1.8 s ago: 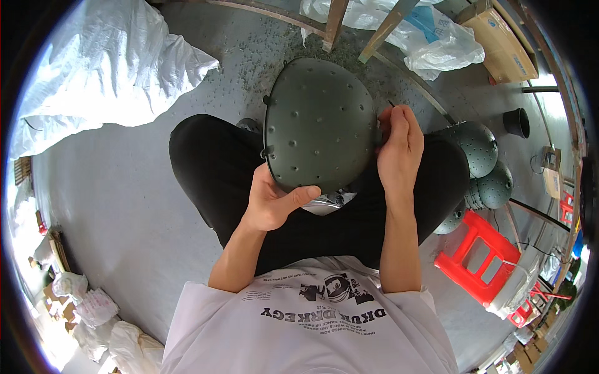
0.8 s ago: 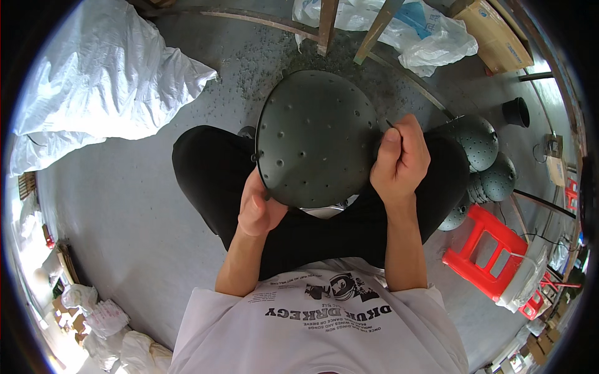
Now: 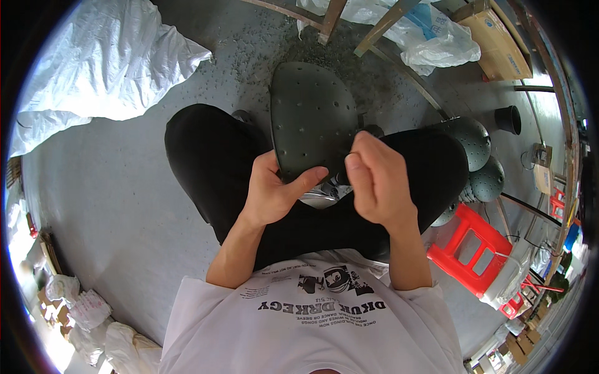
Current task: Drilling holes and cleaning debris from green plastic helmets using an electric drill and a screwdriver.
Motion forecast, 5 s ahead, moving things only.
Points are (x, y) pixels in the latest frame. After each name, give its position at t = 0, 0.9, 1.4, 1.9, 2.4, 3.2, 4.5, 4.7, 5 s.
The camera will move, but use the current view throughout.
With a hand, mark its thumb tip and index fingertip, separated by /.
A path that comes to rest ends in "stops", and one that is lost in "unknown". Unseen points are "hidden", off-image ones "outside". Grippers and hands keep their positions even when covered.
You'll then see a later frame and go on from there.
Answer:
dark green perforated plastic helmet shell: (313, 120) (308, 116) (307, 116) (303, 117) (301, 119) (303, 113) (334, 126) (326, 123) (328, 128)
small thin screwdriver: (348, 154) hidden hidden hidden hidden (349, 141) (408, 119) (402, 134) (400, 136)
left hand: (322, 173)/(321, 162) (312, 171)/(314, 167) (310, 171)/(313, 163) (312, 168)/(314, 163) (313, 168)/(313, 163) (312, 159)/(306, 142) (297, 221)/(307, 145) (222, 201)/(285, 140) (248, 188)/(292, 144)
right hand: (352, 156)/(361, 162) (319, 167)/(330, 168) (317, 166)/(328, 167) (313, 166)/(326, 166) (312, 163)/(322, 160) (353, 143)/(358, 153) (405, 120)/(403, 130) (399, 132)/(398, 141) (394, 135)/(395, 141)

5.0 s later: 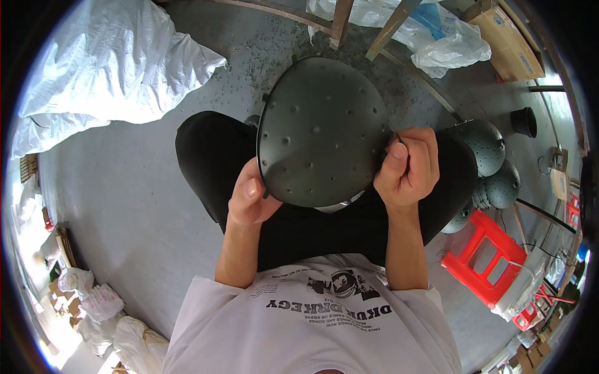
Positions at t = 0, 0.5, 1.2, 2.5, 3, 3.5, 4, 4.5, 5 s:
dark green perforated plastic helmet shell: (324, 132) (300, 114) (309, 123) (307, 117) (305, 117) stops
small thin screwdriver: (399, 138) (380, 132) (335, 144) hidden (318, 154) stops
left hand: (247, 190)/(291, 148) (306, 167)/(306, 143) (316, 165)/(316, 146) (309, 166)/(311, 147) stops
right hand: (391, 137)/(394, 143) (378, 133)/(377, 141) (333, 150)/(341, 152) unknown

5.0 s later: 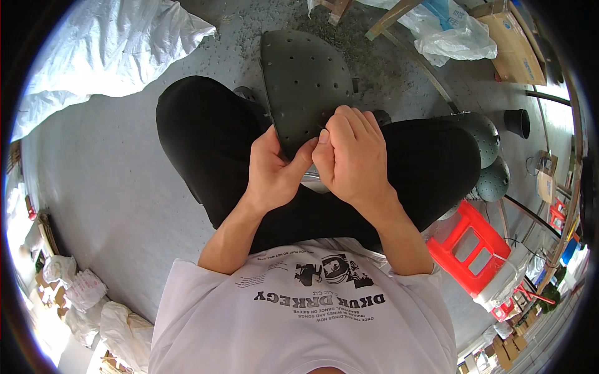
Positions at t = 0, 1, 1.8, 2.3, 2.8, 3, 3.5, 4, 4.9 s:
dark green perforated plastic helmet shell: (305, 88) (301, 87) (301, 91) (298, 94) (311, 95) (320, 92) (337, 104) (344, 104) (354, 112)
small thin screwdriver: (322, 127) hidden hidden hidden (394, 119) (434, 106) (427, 100) (431, 99) (424, 103)
left hand: (314, 143)/(317, 125) (316, 148)/(319, 130) (319, 150)/(321, 131) (314, 151)/(317, 129) (312, 138)/(310, 111) (311, 143)/(308, 109) (318, 172)/(324, 133) (326, 187)/(336, 159) (311, 196)/(318, 153)
right hand: (321, 134)/(332, 137) (321, 138)/(334, 141) (321, 136)/(334, 141) (319, 137)/(330, 139) (400, 121)/(381, 141) (448, 112)/(415, 122) (441, 104)/(402, 104) (442, 104)/(413, 108) (432, 105)/(415, 92)

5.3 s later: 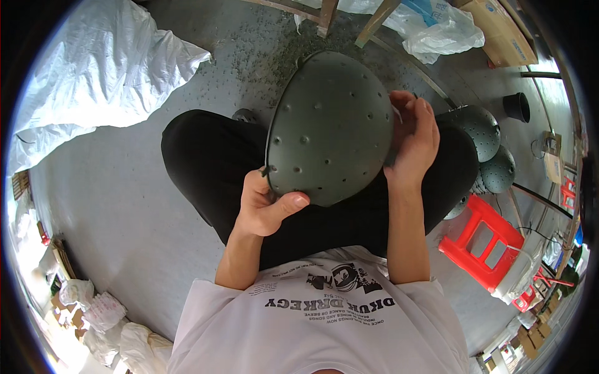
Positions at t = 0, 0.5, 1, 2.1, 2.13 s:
dark green perforated plastic helmet shell: (329, 128) (323, 129) (320, 130) (354, 136) (360, 135)
left hand: (303, 199)/(308, 177) (315, 195)/(316, 162) (294, 185)/(285, 130) (264, 168)/(275, 113) (268, 162)/(275, 109)
right hand: (425, 103)/(408, 107) (423, 108)/(402, 125) (426, 116)/(403, 134) (455, 116)/(426, 142) (463, 124)/(434, 152)

